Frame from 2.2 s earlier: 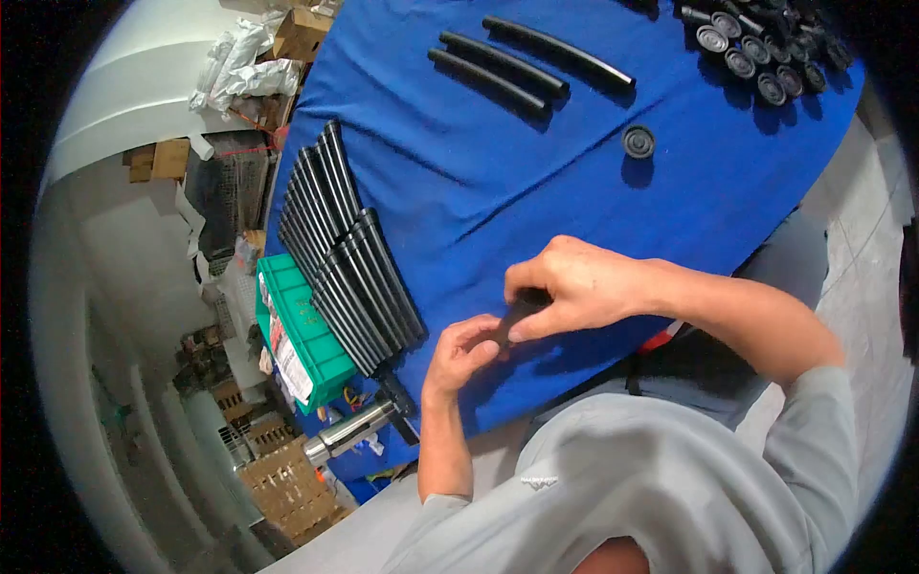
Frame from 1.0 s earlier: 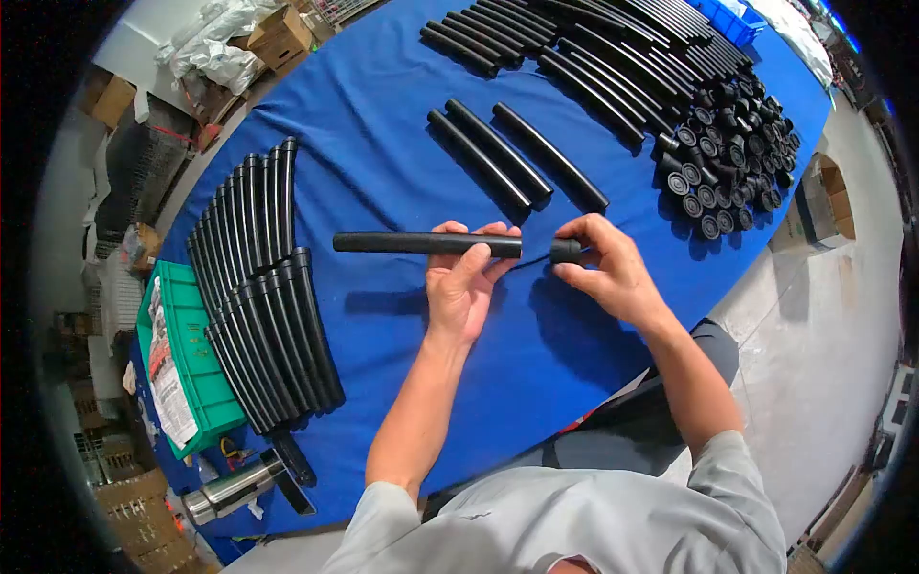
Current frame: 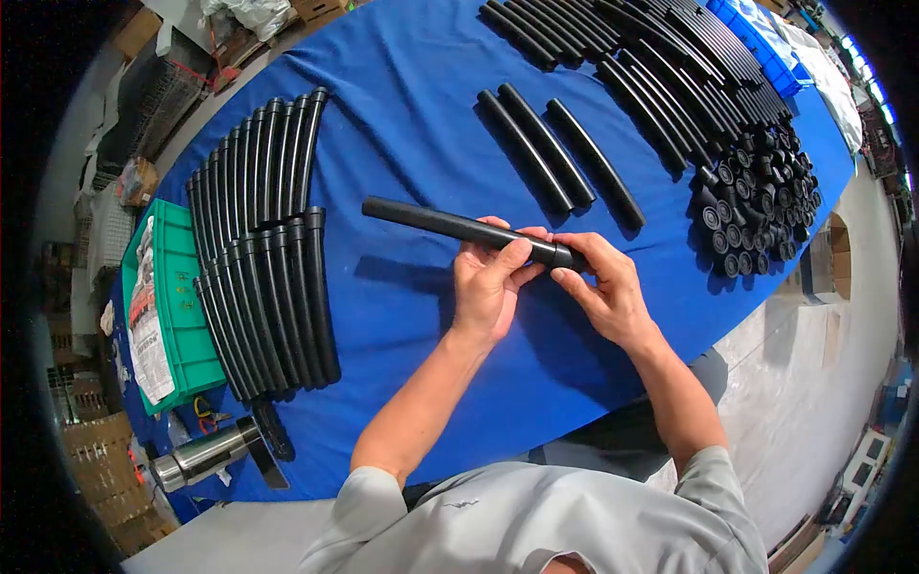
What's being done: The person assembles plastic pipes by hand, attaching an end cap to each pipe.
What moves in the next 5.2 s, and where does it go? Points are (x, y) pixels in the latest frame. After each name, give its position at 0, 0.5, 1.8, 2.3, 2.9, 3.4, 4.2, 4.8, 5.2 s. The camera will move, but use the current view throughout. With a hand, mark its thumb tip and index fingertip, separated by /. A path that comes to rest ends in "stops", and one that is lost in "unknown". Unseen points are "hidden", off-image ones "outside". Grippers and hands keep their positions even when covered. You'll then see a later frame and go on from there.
black plastic pipe: (467, 230) (462, 233) (491, 235) (497, 237) (495, 235) (481, 234) (480, 229) (485, 230) (495, 242)
round black end cap: (570, 258) (559, 257) (580, 274) (583, 273) (575, 274) (568, 274) (571, 279) (578, 279) (587, 285)
left hand: (520, 241)/(507, 225) (515, 240)/(506, 228) (484, 222)/(485, 221) (485, 223)/(486, 222) (494, 224)/(483, 208) (489, 227)/(484, 221) (496, 227)/(484, 213) stops
right hand: (556, 275)/(559, 241) (551, 270)/(555, 239) (554, 284)/(558, 256) (555, 279)/(562, 251) (550, 285)/(561, 254) (547, 282)/(555, 250) (548, 287)/(549, 257) (551, 280)/(556, 252) (554, 293)/(557, 261)

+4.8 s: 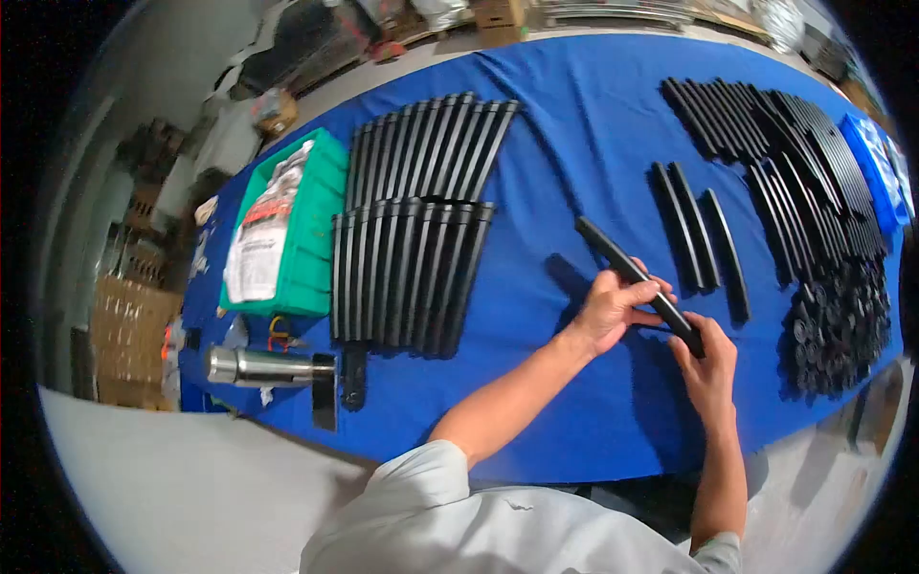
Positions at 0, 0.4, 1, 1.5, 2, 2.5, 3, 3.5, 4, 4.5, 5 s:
black plastic pipe: (639, 280) (645, 292) (656, 296) (660, 296) (659, 297) (661, 293) (654, 291) (658, 293) stops
right hand: (674, 339)/(685, 317) (674, 349)/(682, 325) (676, 349)/(682, 335) (678, 350)/(692, 324) (678, 352)/(692, 338) (679, 346)/(690, 323) stops

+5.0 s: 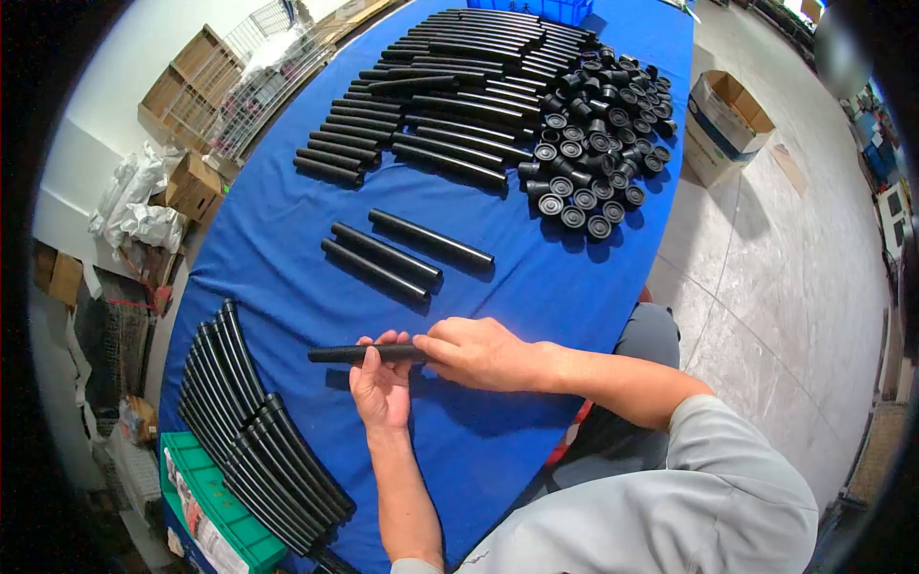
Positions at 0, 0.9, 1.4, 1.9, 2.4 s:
left hand: (367, 352)/(369, 339) (368, 351)/(371, 337) (367, 354)/(368, 339) (372, 354)/(371, 339) (387, 364)/(376, 338)

